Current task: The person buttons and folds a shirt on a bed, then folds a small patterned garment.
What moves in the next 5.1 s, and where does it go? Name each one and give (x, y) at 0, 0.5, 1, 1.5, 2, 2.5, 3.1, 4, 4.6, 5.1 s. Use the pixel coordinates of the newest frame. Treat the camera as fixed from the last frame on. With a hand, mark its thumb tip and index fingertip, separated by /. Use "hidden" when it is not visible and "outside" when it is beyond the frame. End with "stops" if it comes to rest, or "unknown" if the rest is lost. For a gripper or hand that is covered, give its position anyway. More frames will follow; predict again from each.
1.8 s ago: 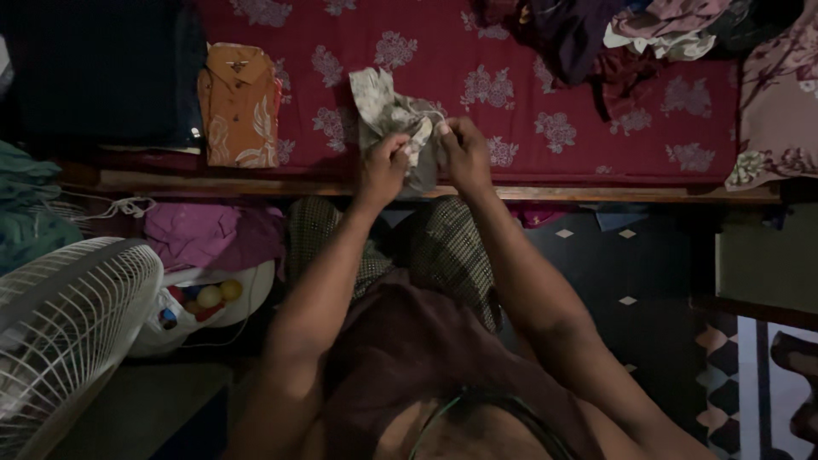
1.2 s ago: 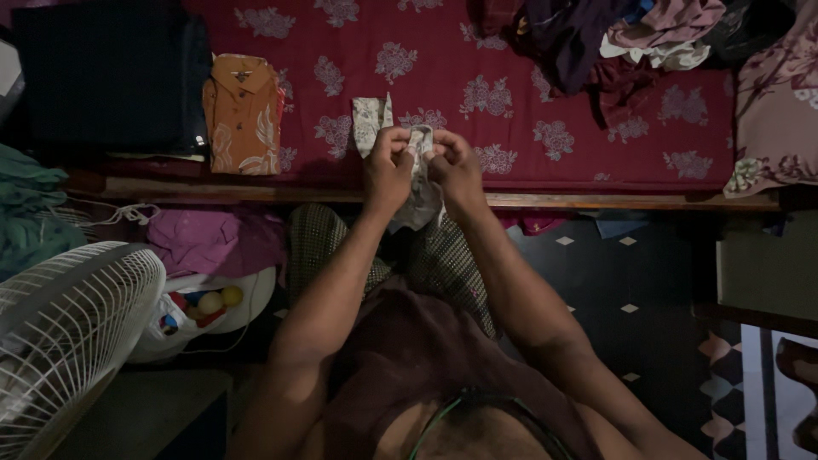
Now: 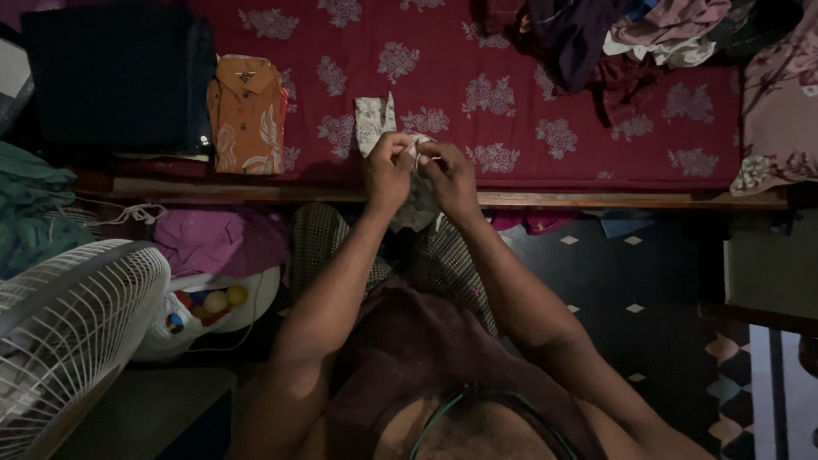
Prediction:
cream patterned small shirt: (414, 164) (401, 145) (409, 163) (409, 154) (406, 142) (407, 145) (404, 143) (420, 178) (399, 188) (413, 72)
left hand: (409, 149)/(409, 140) (407, 157)/(409, 147) (406, 159)/(405, 148) (404, 150)/(407, 133) (428, 170)/(423, 155) (417, 167)/(419, 158) (418, 166)/(422, 155) (422, 194)/(425, 185) (395, 215)/(395, 210) (366, 147)/(352, 123)
right hand: (422, 159)/(420, 148) (414, 168)/(416, 147) (418, 162)/(416, 159) (419, 174)/(422, 166) (435, 162)/(429, 163) (439, 171)/(432, 153) (431, 169)/(430, 158) (433, 184)/(437, 160) (415, 182)/(410, 179) (462, 62)/(449, 60)

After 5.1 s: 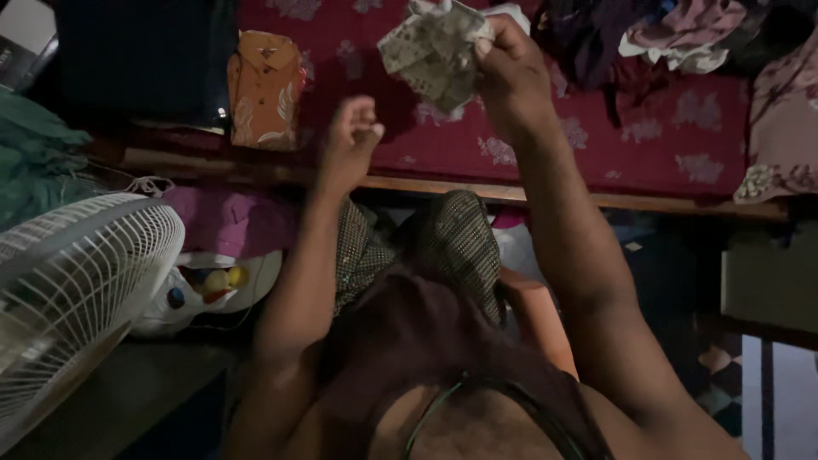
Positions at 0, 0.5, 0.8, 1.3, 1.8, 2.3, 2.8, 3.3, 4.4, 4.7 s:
cream patterned small shirt: (437, 54) (490, 113) (528, 113) (492, 63) (511, 71) (534, 81) (472, 97) (430, 121) outside (438, 43)
left hand: (381, 132)/(369, 107) (416, 141)/(412, 118) (393, 142)/(407, 124) unknown
right hand: (486, 46)/(473, 44) (569, 26)/(561, 15) (665, 5)/outside (731, 8)/(720, 9) (506, 100)/(520, 49) (620, 5)/outside (666, 53)/(651, 49) (463, 146)/(480, 116) (596, 39)/(610, 32) (438, 164)/(433, 138)

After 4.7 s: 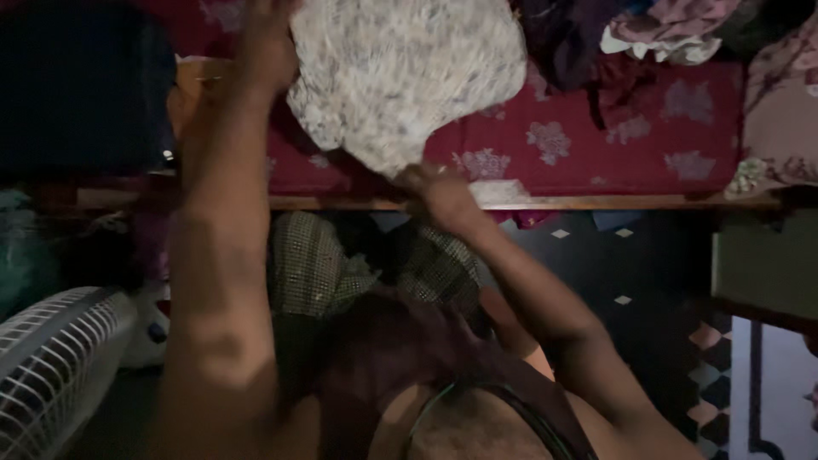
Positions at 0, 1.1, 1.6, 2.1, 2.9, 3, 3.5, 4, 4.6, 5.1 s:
cream patterned small shirt: (403, 70) (387, 89) (392, 102) (400, 107) (390, 94) (390, 101) (390, 102) (396, 100) (384, 100) (393, 96)
left hand: (291, 49)/(306, 14) (367, 179)/(371, 171) (371, 195)/(379, 189) (370, 193)/(376, 188) (396, 174)/(390, 135) (397, 179)/(392, 139) (399, 179)/(391, 141) (394, 190)/(393, 138) (370, 171)/(352, 129) (357, 151)/(359, 146)
right hand: (414, 201)/(406, 175) (492, 102)/(496, 92) (492, 126)/(490, 115) (508, 112)/(508, 98) (405, 143)/(402, 114) (428, 120)/(430, 89) (472, 71)/(469, 57) (436, 190)/(439, 174) (484, 107)/(477, 103) (488, 54)/(486, 47)

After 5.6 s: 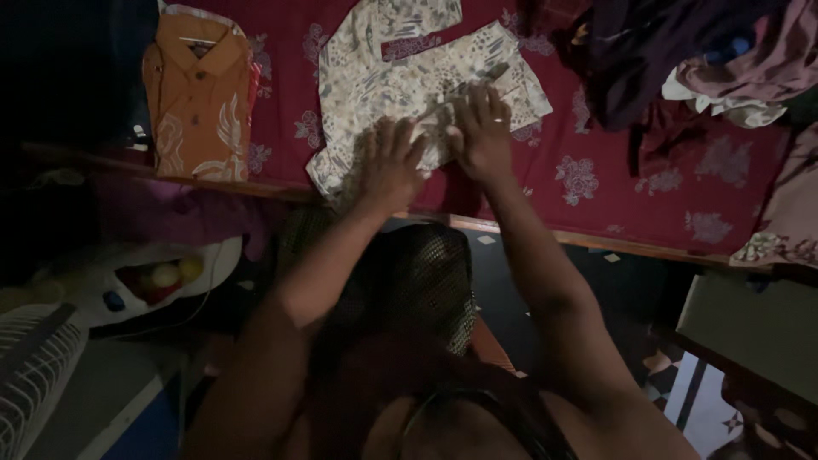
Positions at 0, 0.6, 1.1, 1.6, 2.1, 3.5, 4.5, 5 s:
cream patterned small shirt: (415, 96) (403, 94) (415, 106) (411, 106) (412, 119) (424, 95) (425, 129) (422, 130)
left hand: (423, 173)/(424, 135) (319, 70)/(296, 46) (363, 166)/(369, 158) (390, 187)/(388, 142) (381, 195)/(387, 138) (376, 159)/(360, 114) (400, 165)/(402, 130) (398, 185)/(396, 138)
right hand: (457, 127)/(463, 96) (461, 34)/(457, 7) (496, 89)/(503, 69) (399, 132)/(400, 93) (484, 64)/(479, 49) (497, 24)/outside (446, 123)/(458, 91) (508, 90)/(527, 83)

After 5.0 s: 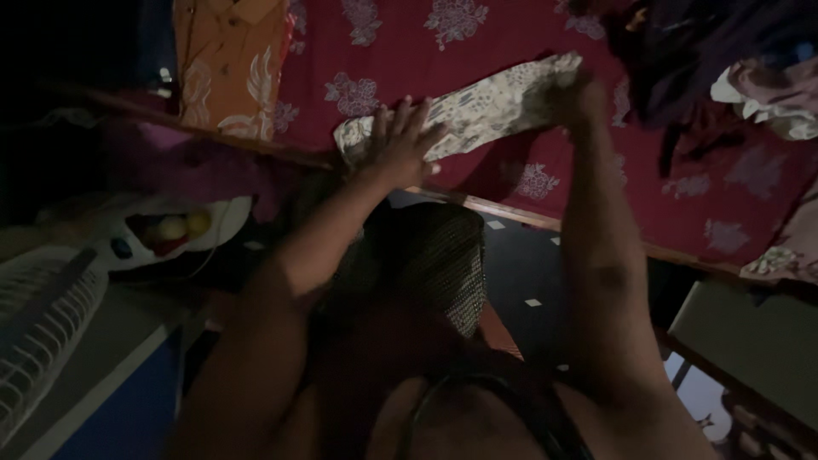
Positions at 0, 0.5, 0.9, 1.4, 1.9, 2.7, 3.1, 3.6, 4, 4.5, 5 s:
cream patterned small shirt: (467, 115) (461, 119) (448, 126) (455, 133) (508, 72) (480, 116) (482, 126) (484, 126) (467, 118) (239, 50) outside
left hand: (437, 169)/(443, 119) (389, 130)/(391, 123) (401, 122)/(393, 133) (398, 122)/(397, 123) (369, 144)/(361, 125) (441, 153)/(442, 127) (438, 157)/(441, 134) (432, 159)/(433, 151) (427, 156)/(423, 146) (186, 106)/(187, 99) (232, 41)/outside
right hand: (561, 86)/(581, 82) (465, 142)/(468, 117) (439, 144)/(446, 112) (499, 116)/(519, 88) (554, 103)/(559, 75) (479, 162)/(485, 163) (481, 173)/(478, 183) (484, 171)/(481, 178) (486, 112)/(489, 114) (268, 24)/(278, 19) (337, 111)/(336, 121)

